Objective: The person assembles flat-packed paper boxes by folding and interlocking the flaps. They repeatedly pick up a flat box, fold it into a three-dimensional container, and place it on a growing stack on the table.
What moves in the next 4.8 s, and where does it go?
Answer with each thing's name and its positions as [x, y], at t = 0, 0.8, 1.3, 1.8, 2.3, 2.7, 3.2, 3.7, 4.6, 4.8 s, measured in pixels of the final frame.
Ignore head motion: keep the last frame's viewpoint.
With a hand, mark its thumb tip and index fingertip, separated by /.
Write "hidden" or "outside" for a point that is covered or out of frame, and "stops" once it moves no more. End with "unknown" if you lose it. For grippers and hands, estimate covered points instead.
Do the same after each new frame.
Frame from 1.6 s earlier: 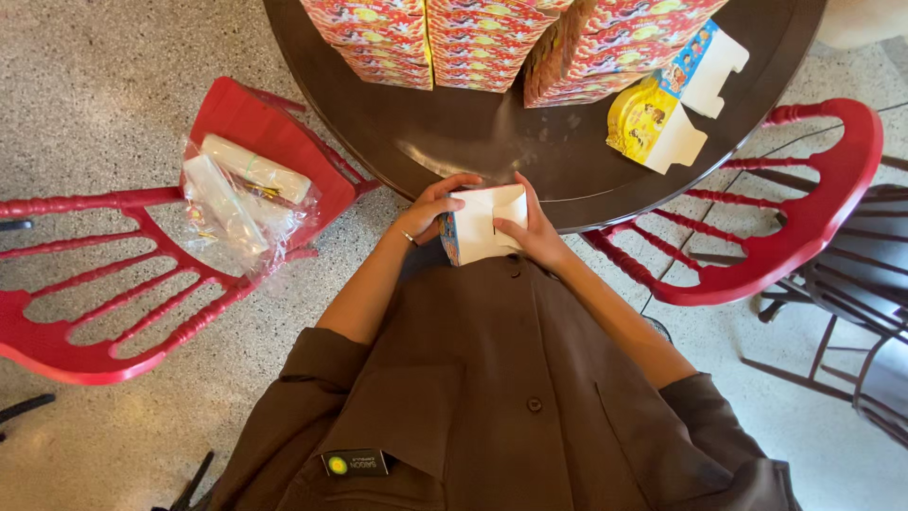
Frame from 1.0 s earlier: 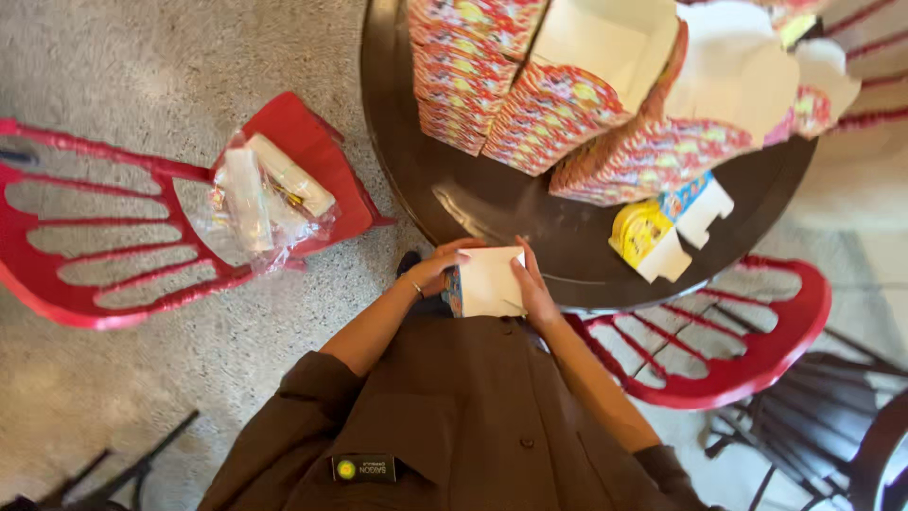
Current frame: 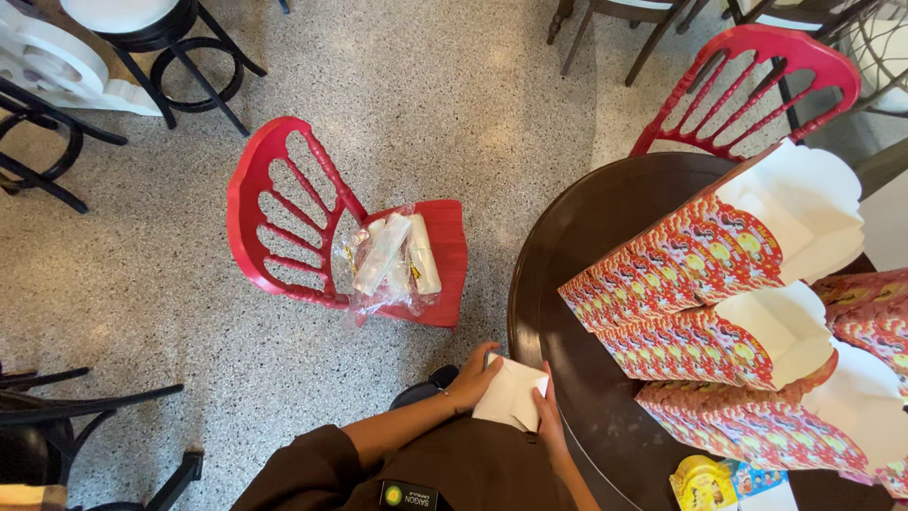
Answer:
printed paper box: [511, 393] [512, 396] [533, 381] [548, 398] [542, 393] [553, 410] [569, 429] [547, 434] [536, 431] [536, 427]
left hand: [501, 361]/[496, 346] [498, 349]/[506, 347] [521, 370]/[517, 333] [532, 378]/[537, 334] [534, 357]/[541, 345] [522, 372]/[519, 369] [563, 404]/[586, 396] [554, 400]/[565, 394] [548, 395]/[554, 395] [545, 396]/[553, 391]
right hand: [532, 385]/[544, 359] [526, 388]/[548, 360] [553, 389]/[585, 369] [580, 397]/[610, 377] [570, 406]/[599, 388] [578, 424]/[590, 406] [585, 445]/[594, 419] [580, 430]/[578, 408] [570, 414]/[562, 403] [566, 412]/[561, 400]

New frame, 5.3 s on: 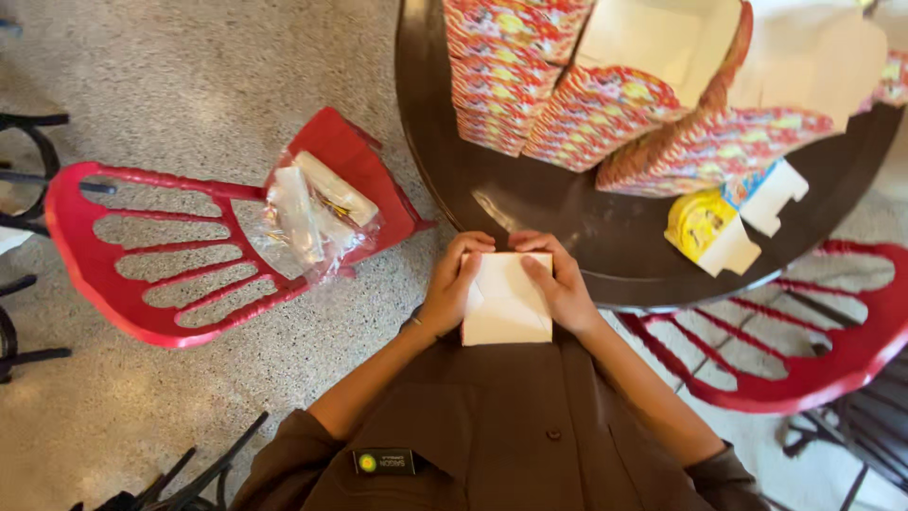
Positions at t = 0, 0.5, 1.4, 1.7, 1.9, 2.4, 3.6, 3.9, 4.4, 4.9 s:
printed paper box: [506, 298] [503, 282] [731, 9] [626, 175] [631, 165] [691, 22] [672, 22] [644, 62] stops
printed paper box: [735, 216] [735, 216] [735, 216] [735, 216] [735, 216] [735, 216] [735, 216] [735, 216] [735, 216] outside
left hand: [480, 254]/[489, 252] [448, 253]/[456, 225] [526, 167]/[565, 120] [576, 231]/[564, 79] [608, 238]/[566, 78] [531, 159]/[542, 104] [576, 171]/[585, 126] [567, 194]/[575, 181] [605, 277]/[600, 261] [587, 269]/[582, 258]
right hand: [524, 259]/[518, 249] [556, 280]/[536, 258] [783, 126]/[767, 117] [694, 236]/[689, 233] [706, 257]/[692, 210] [682, 92]/[690, 86] [643, 95]/[644, 64] [823, 181]/[848, 157] [667, 257]/[714, 224] [713, 250]/[717, 236]

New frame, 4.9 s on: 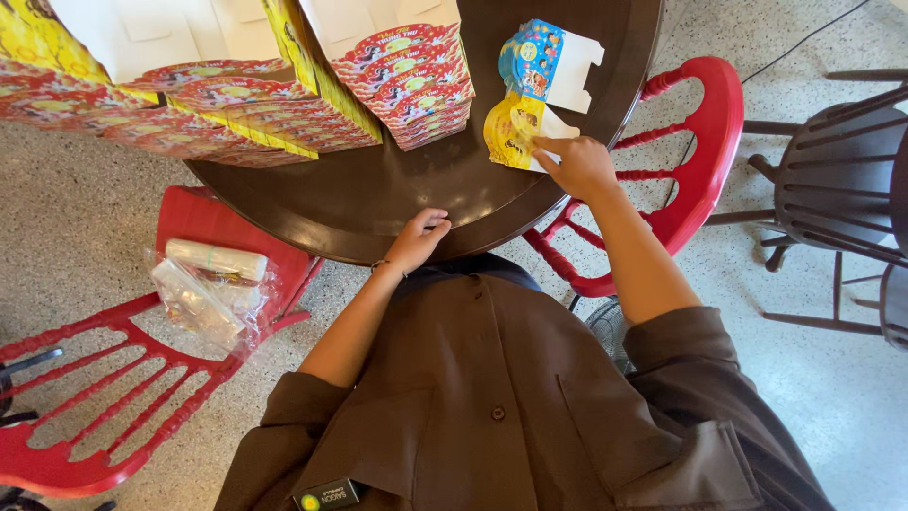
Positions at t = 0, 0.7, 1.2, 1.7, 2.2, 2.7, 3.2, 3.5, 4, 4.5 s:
printed paper box: [541, 99] [531, 272] [465, 258] [416, 258] [369, 265] [342, 277] [316, 234] [293, 239] [262, 246] [290, 235]
left hand: [447, 224]/[445, 214] [503, 270]/[500, 168] [468, 283]/[454, 203] [418, 258]/[403, 197] [362, 244]/[382, 197] [353, 275]/[360, 274] [359, 217]/[346, 189] [369, 228]/[337, 185] [362, 244]/[326, 191] [391, 266]/[354, 214]
right hand: [538, 156]/[539, 140] [616, 213]/[604, 201] [469, 274]/[467, 247] [456, 271]/[450, 240] [462, 264]/[461, 232] [459, 250]/[457, 228] [422, 247]/[428, 207] [423, 255]/[410, 222] [410, 216]/[419, 187] [418, 236]/[446, 199]

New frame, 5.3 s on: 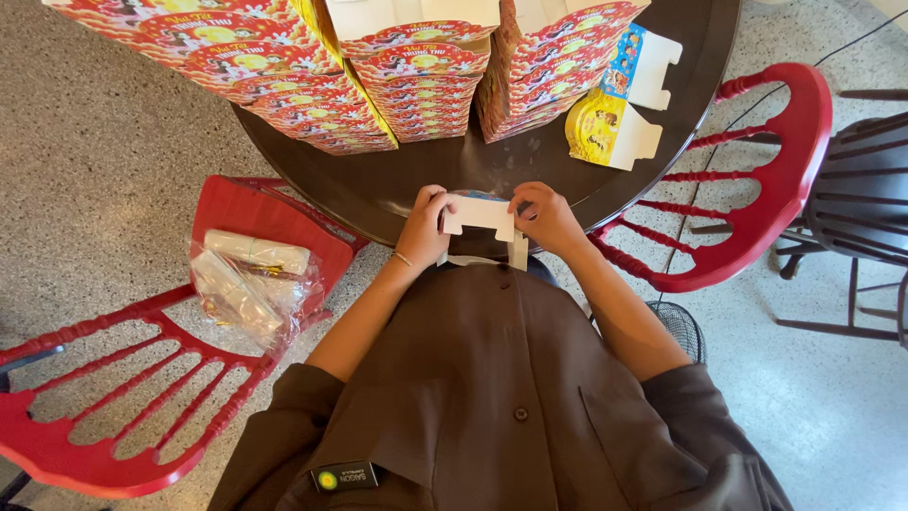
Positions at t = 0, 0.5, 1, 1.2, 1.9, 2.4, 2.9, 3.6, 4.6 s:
left hand: [452, 226]/[452, 211] [471, 216]/[461, 210] [451, 205]/[437, 182] [468, 249]/[447, 217] [497, 240]/[473, 188] [479, 220]/[438, 188] [462, 230]/[441, 190] [470, 214]/[433, 185] [473, 209]/[463, 184]
right hand: [517, 223]/[515, 214] [505, 215]/[510, 199] [515, 222]/[535, 191] [507, 241]/[531, 219] [509, 244]/[521, 227] [498, 233]/[526, 241] [503, 222]/[516, 238] [508, 216]/[521, 236] [509, 224]/[525, 231]

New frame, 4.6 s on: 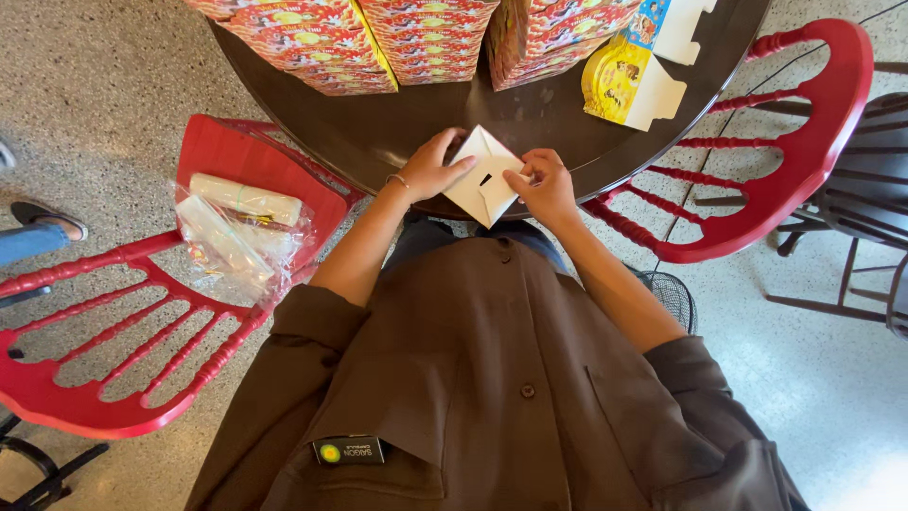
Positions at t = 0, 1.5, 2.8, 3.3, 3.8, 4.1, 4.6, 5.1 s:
printed paper box: [484, 176] [492, 192] outside outside outside outside outside outside
left hand: [470, 158]/[461, 131] [463, 167]/[478, 160] [469, 124]/[459, 78] [617, 1]/outside outside outside outside outside
right hand: [509, 176]/[525, 184] [509, 188]/[518, 153] [691, 59]/[686, 35] outside outside outside outside outside

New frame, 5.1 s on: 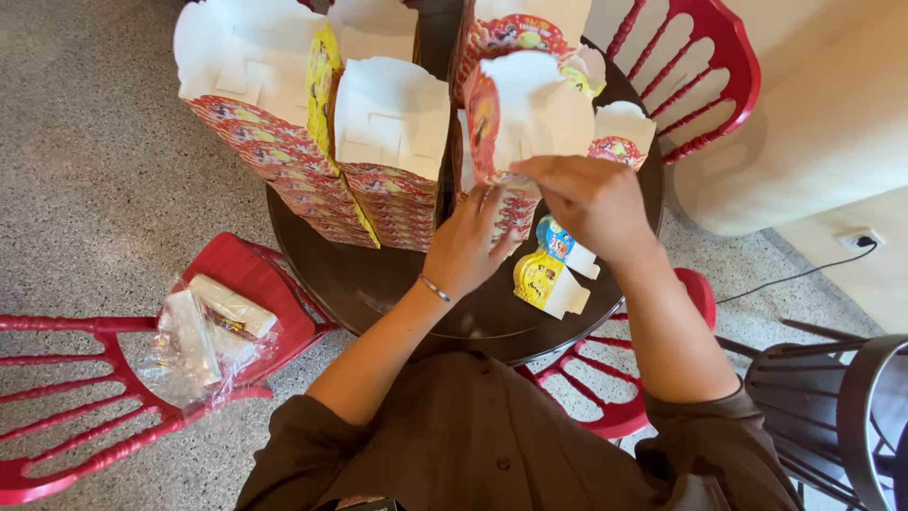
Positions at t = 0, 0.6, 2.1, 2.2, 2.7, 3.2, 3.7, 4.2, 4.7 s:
printed paper box: [528, 121] [525, 143] [513, 175] [513, 175] hidden hidden hidden hidden hidden
printed paper box: [555, 270] [555, 270] [638, 262] [653, 277] [509, 339] [437, 322] [415, 315] [433, 366] [458, 306]
left hand: [513, 229]/[501, 179] [511, 244]/[502, 201] [487, 335]/[489, 317] [493, 335]/[495, 300] [472, 382]/[500, 290] [413, 349]/[412, 281] [382, 310]/[395, 256] [374, 390]/[406, 372] [422, 305]/[414, 281]
right hand: [545, 176]/[523, 163] [514, 192]/[497, 179] [669, 288]/[661, 292] [711, 305]/[694, 303] [585, 312]/[555, 302] [433, 352]/[428, 369] [443, 336]/[442, 348] [467, 361]/[479, 317] [485, 324]/[491, 295]

